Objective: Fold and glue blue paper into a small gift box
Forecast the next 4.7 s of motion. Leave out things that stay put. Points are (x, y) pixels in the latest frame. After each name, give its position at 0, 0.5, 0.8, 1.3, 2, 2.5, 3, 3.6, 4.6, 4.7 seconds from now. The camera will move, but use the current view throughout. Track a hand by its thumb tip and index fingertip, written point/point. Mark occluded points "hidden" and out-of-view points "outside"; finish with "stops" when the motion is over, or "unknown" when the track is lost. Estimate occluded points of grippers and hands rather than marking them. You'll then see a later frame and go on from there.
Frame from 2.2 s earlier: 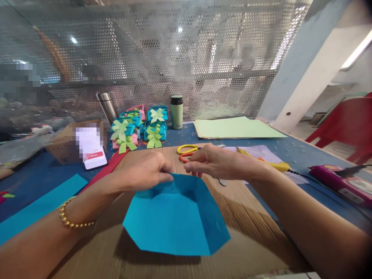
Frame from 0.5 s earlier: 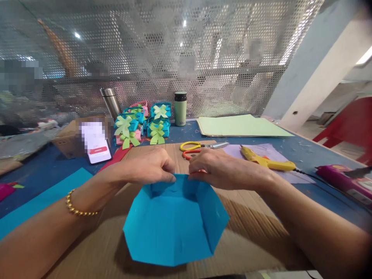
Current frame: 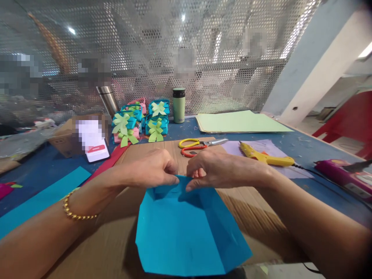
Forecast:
folded blue paper box: (186, 229) (181, 225) (178, 217) (177, 215) (178, 219) (176, 216) (180, 207) (178, 209) (183, 216) (183, 218)
left hand: (173, 180)/(161, 183) (178, 182)/(175, 189) (179, 177)/(175, 184) (179, 180)/(173, 184) (184, 179)/(171, 185) (177, 177)/(168, 181) (173, 171)/(157, 169) (167, 175)/(157, 178) (166, 182)/(161, 184) (167, 184)/(161, 186)
right hand: (188, 185)/(193, 183) (189, 181)/(195, 186) (188, 177)/(194, 181) (190, 179)/(196, 182) (193, 182)/(200, 187) (194, 180)/(201, 185) (193, 176)/(201, 179) (193, 178)/(200, 181) (193, 178)/(201, 184) (193, 180)/(200, 185)

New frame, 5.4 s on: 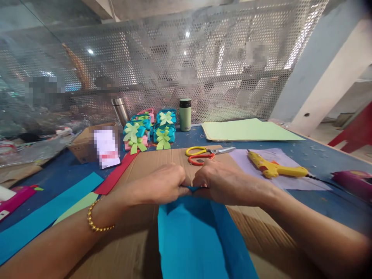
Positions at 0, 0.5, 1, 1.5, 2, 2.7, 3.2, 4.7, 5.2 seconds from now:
folded blue paper box: (199, 236) (194, 234) (191, 234) (192, 227) (193, 217) (188, 231) (186, 236) (181, 237) (186, 229)
left hand: (189, 194)/(177, 198) (187, 193)/(175, 198) (187, 192)/(173, 197) (185, 190)/(172, 191) (188, 191)/(174, 188) (185, 194)/(175, 200) (185, 195)/(176, 203) (180, 207)/(162, 203) (184, 208)/(170, 205)
right hand: (199, 194)/(204, 198) (205, 195)/(208, 195) (199, 193)/(209, 195) (198, 184)/(205, 193) (204, 182)/(210, 189) (193, 191)/(202, 194) (192, 191)/(204, 197) (204, 195)/(210, 202) (196, 207)/(201, 203)

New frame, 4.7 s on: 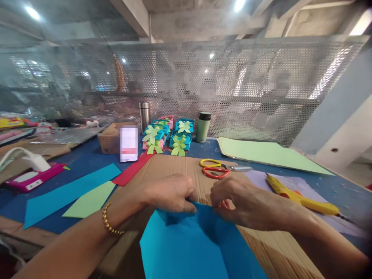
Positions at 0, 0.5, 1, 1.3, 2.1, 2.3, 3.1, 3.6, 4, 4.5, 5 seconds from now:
folded blue paper box: (194, 244) (199, 237) (202, 254) (201, 267) (205, 266) (202, 259) (198, 245) (199, 233) (199, 244) (208, 265) (208, 271)
left hand: (194, 213)/(180, 205) (199, 215)/(186, 208) (200, 222)/(185, 214) (203, 223)/(186, 217) (195, 213)/(184, 214) (198, 212)/(186, 213) (189, 218)/(182, 215) (184, 203)/(180, 207) (189, 204)/(189, 207) (186, 208)/(179, 214) (196, 214)/(189, 216)
right hand: (220, 208)/(225, 216) (210, 218)/(215, 215) (213, 220)/(227, 223) (203, 218)/(216, 221) (205, 215)/(218, 224) (206, 212)/(218, 222) (210, 216)/(219, 224) (211, 211)/(219, 219) (211, 210)/(220, 219) (210, 211)/(221, 222) (206, 212)/(213, 220)

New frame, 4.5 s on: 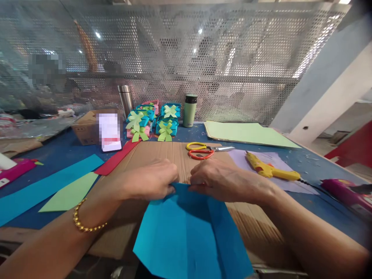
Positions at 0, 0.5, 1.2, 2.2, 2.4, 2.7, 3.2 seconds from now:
folded blue paper box: (191, 232) (190, 237) (192, 227) (193, 231) (191, 222) (206, 197) (205, 181)
left hand: (171, 188)/(164, 195) (180, 192)/(173, 195) (182, 190)/(169, 190) (183, 191)/(170, 190) (182, 186)/(170, 183) (190, 173)/(180, 177) (186, 163)/(172, 166)
right hand: (194, 188)/(204, 196) (190, 189)/(196, 195) (205, 188)/(210, 193) (202, 190)/(207, 194) (192, 180)/(208, 184) (214, 124)/(212, 141) (243, 76)/(225, 113)

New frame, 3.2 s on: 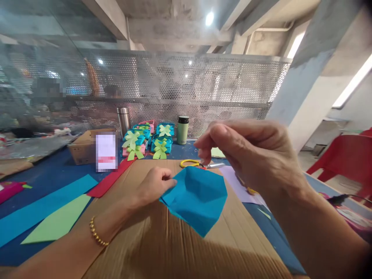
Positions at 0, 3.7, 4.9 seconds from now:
folded blue paper box: (196, 198) (184, 181) (183, 190)
yellow hot glue gun: hidden (258, 175) (211, 181)
left hand: (178, 181)/(165, 184) (169, 169)/(161, 177) (175, 171)/(174, 175)
right hand: (207, 126)/(199, 147) (256, 183)/(234, 174) (215, 182)/(206, 196)

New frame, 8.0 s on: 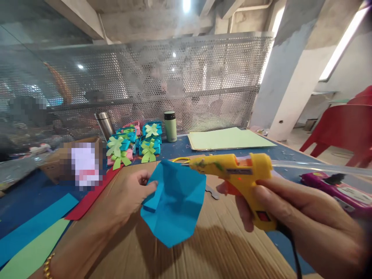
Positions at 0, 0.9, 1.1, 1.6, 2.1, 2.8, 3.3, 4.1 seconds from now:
folded blue paper box: (174, 201) (174, 224) (174, 244) (173, 242) (174, 247) (173, 263) stops
yellow hot glue gun: (244, 180) (244, 177) (253, 179) stops
left hand: (164, 183)/(158, 184) (161, 190)/(161, 192) (166, 199)/(166, 203) (161, 207)/(149, 209) (159, 211)/(145, 213) (158, 216)/(147, 222) (159, 218)/(148, 223) (165, 211)/(160, 221)
right hand: (251, 188)/(229, 190) (231, 171)/(223, 166) (169, 196)/(170, 188) (175, 198)/(184, 202) (174, 205)/(180, 205) (175, 213)/(183, 212) (177, 214)/(185, 214) (181, 215)/(186, 218)

